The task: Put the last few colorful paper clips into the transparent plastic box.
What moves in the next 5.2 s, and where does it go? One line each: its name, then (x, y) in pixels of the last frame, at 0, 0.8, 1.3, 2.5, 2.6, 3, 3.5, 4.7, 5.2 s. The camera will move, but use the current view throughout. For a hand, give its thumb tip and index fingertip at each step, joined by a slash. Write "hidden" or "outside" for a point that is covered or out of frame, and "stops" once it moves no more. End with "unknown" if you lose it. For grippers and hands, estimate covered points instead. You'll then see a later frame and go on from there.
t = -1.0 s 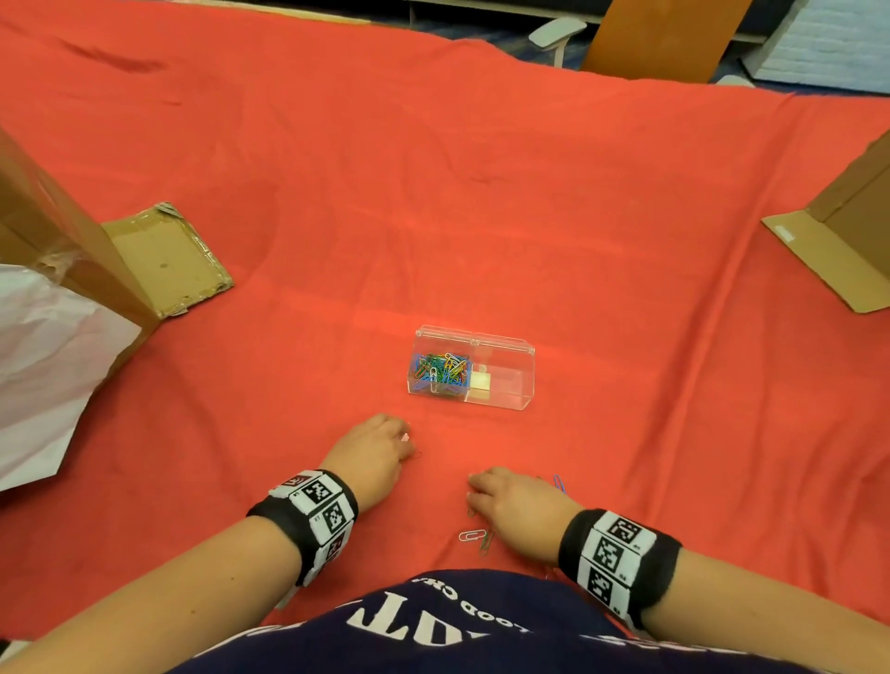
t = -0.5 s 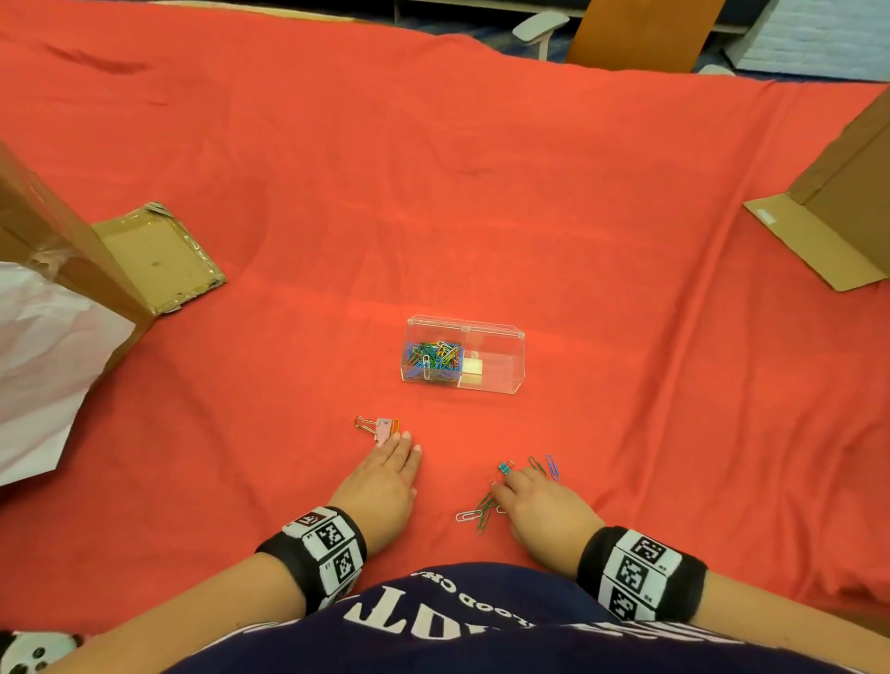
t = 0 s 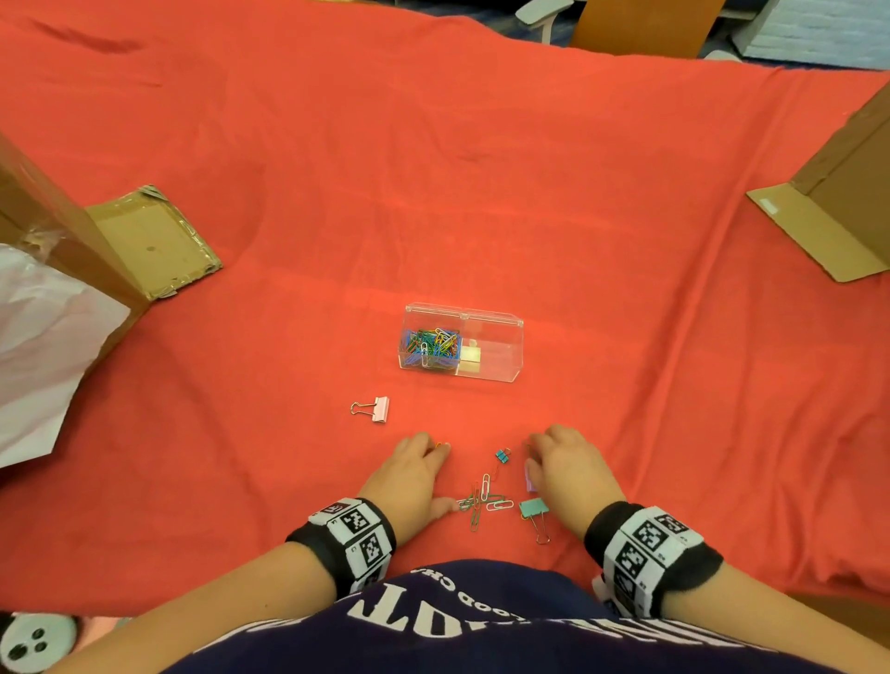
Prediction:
bunch of colorful paper clips: (485, 499) (477, 492) (463, 459) hidden hidden hidden hidden hidden hidden
left hand: (461, 499)/(452, 438) (468, 503)/(466, 484) (452, 460)/(454, 456) (460, 496)/(474, 445) (464, 510)/(481, 448) (467, 486)/(471, 470) (448, 484)/(451, 481) (414, 378)/(418, 374) (419, 400)/(419, 387)
right hand: (529, 462)/(534, 455) (492, 497)/(484, 478) (480, 459)/(469, 453) (511, 457)/(505, 447) (517, 483)/(511, 460) (486, 485)/(481, 471) (487, 490)/(481, 488) (457, 387)/(450, 381) (470, 495)/(467, 485)

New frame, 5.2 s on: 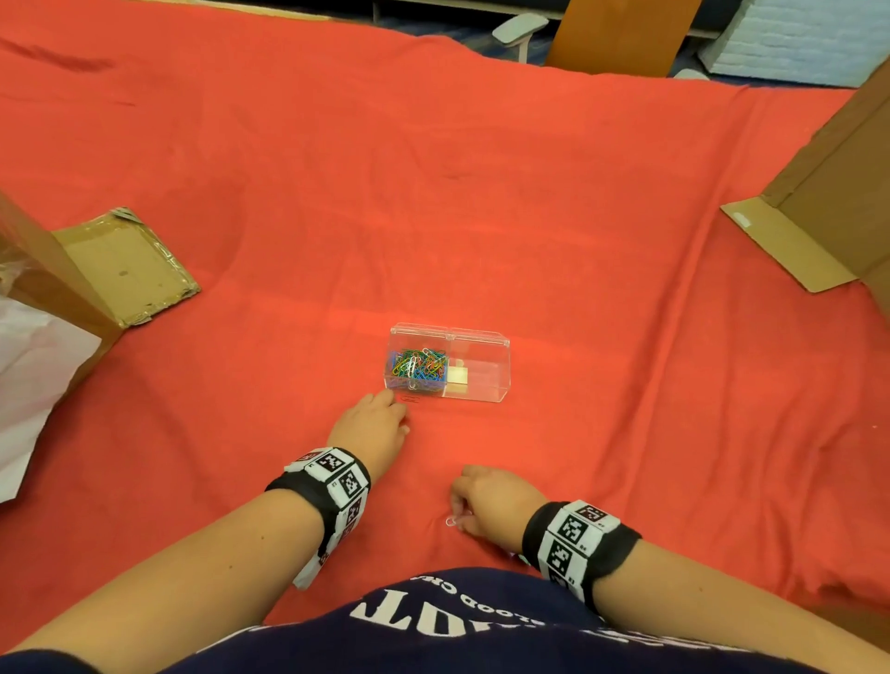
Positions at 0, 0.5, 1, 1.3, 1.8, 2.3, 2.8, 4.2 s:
pink binder clip: (366, 437) (366, 437) (366, 437) (366, 437) (360, 456) (392, 458) (473, 358) (464, 377)
purple binder clip: (504, 537) (504, 537) (504, 537) (504, 537) (504, 537) (501, 532) (498, 362) (482, 380)
mint green binder clip: (527, 545) (527, 545) (527, 545) (527, 545) (527, 545) (527, 545) (527, 545) (526, 452)
left hand: (406, 424)/(406, 410) (406, 424)/(399, 421) (415, 358)/(410, 359) (406, 359)/(402, 360) (371, 484)/(384, 444) (411, 475)/(402, 450) (480, 369)/(480, 344) (471, 433)/(484, 432)
right hand: (461, 522)/(458, 511) (468, 504)/(464, 505) (447, 371)/(444, 366) (456, 380)/(437, 369) (522, 562)/(497, 517) (503, 536)/(500, 516) (501, 368)/(501, 357) (516, 466)/(507, 441)

